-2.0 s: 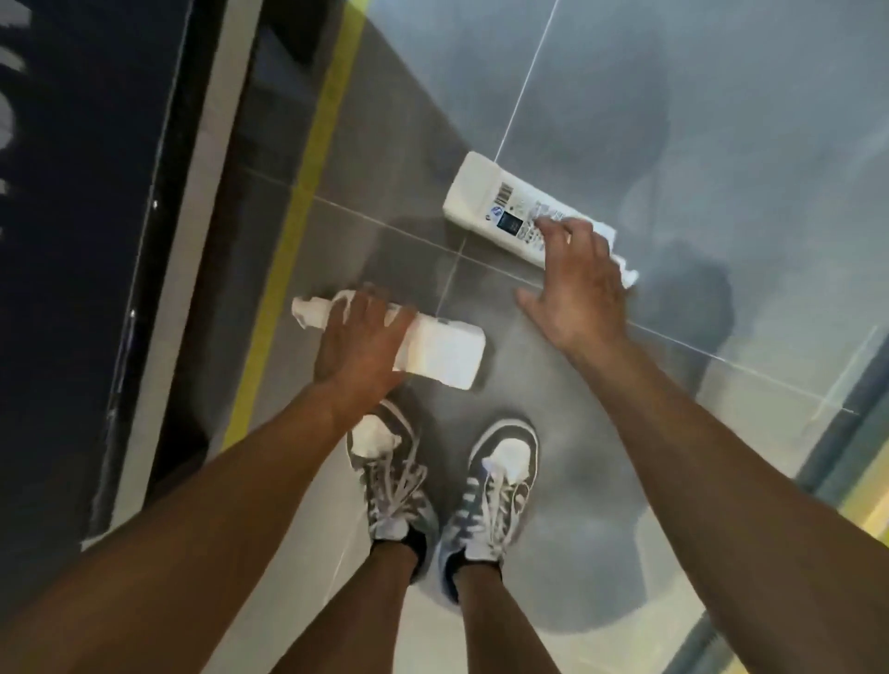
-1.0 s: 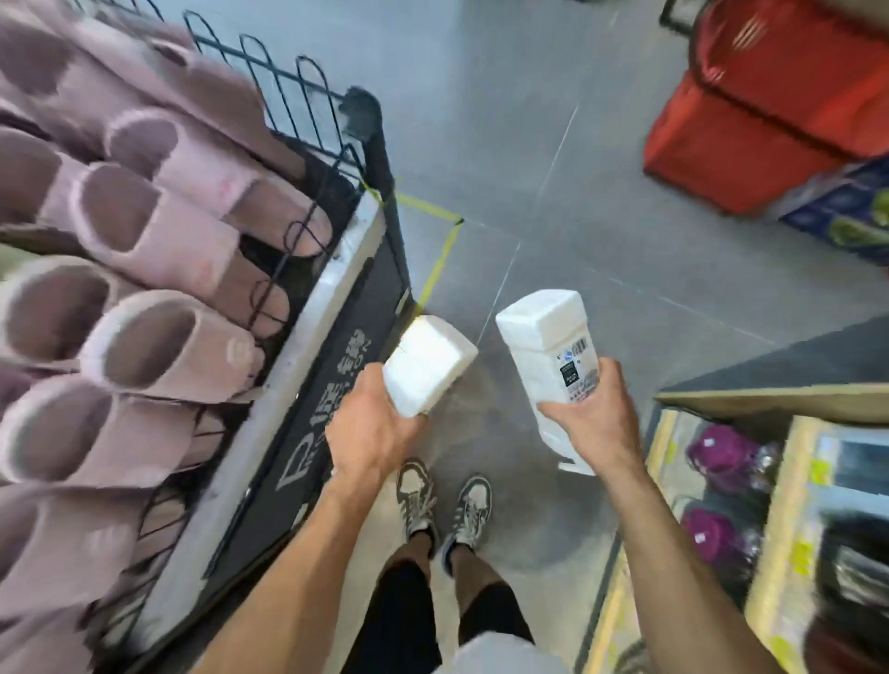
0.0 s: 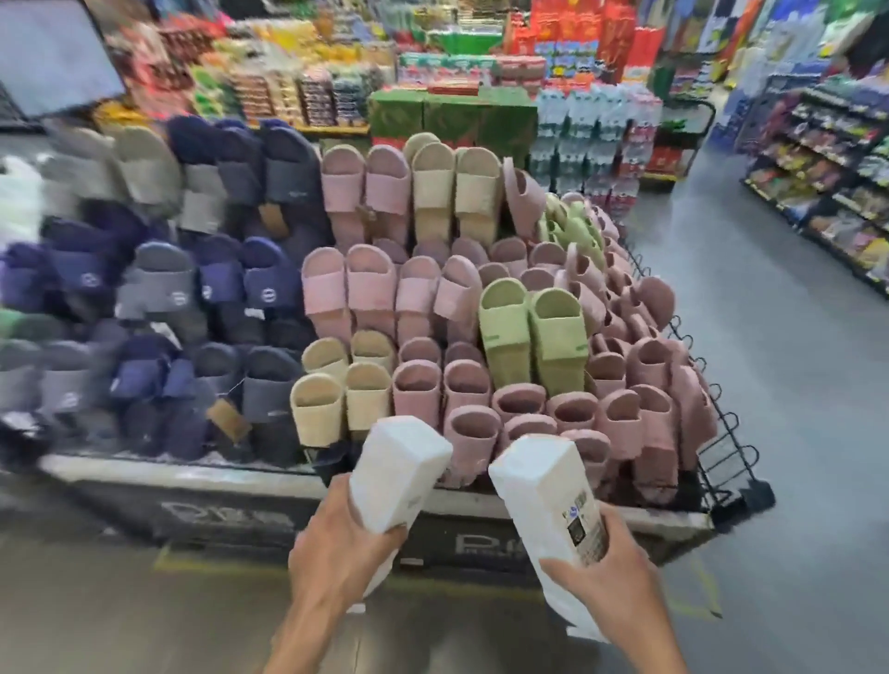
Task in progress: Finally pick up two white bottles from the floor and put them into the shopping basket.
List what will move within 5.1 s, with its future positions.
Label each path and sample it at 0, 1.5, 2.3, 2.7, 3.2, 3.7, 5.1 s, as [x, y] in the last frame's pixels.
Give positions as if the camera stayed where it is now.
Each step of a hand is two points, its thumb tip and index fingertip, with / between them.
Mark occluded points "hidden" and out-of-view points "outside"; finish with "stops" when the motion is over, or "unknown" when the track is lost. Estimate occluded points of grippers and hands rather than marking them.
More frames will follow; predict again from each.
white pump bottle: [383, 500] outside outside outside outside outside outside
white pump bottle with barcode label: [560, 528] outside outside outside outside outside outside
left hand: [405, 522]/[362, 483] outside outside outside outside outside outside
right hand: [539, 568]/[574, 514] outside outside outside outside outside outside

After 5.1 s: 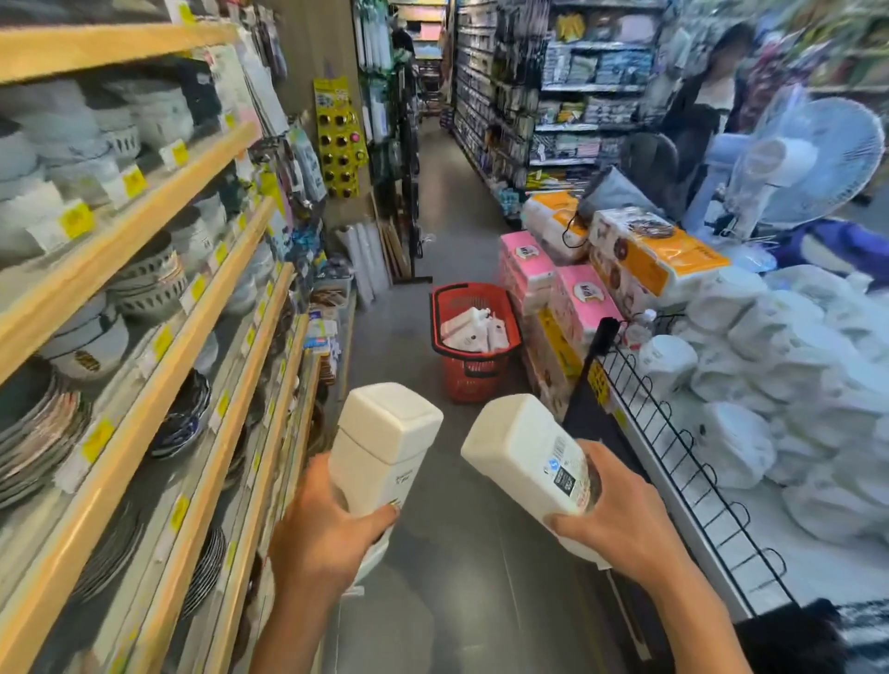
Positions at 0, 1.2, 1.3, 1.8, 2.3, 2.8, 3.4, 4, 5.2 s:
white pump bottle: [372, 475] [398, 275] [397, 266] [392, 224] [397, 205] [397, 184] [393, 167] [447, 173] [480, 274]
white pump bottle with barcode label: [545, 474] [493, 285] [486, 275] [473, 240] [468, 214] [462, 197] [449, 182] [490, 199] [500, 293]
left hand: [399, 504]/[347, 463] [413, 290]/[383, 269] [411, 281]/[385, 261] [402, 236]/[381, 218] [407, 215]/[388, 201] [407, 193]/[389, 179] [397, 175]/[387, 164] [448, 180]/[443, 171] [476, 275]/[479, 275]
right hand: [546, 529]/[560, 454] [492, 305]/[502, 275] [487, 295]/[496, 267] [469, 255]/[484, 232] [467, 226]/[477, 210] [460, 206]/[471, 192] [441, 188]/[460, 180] [479, 201]/[503, 198] [494, 293]/[506, 294]

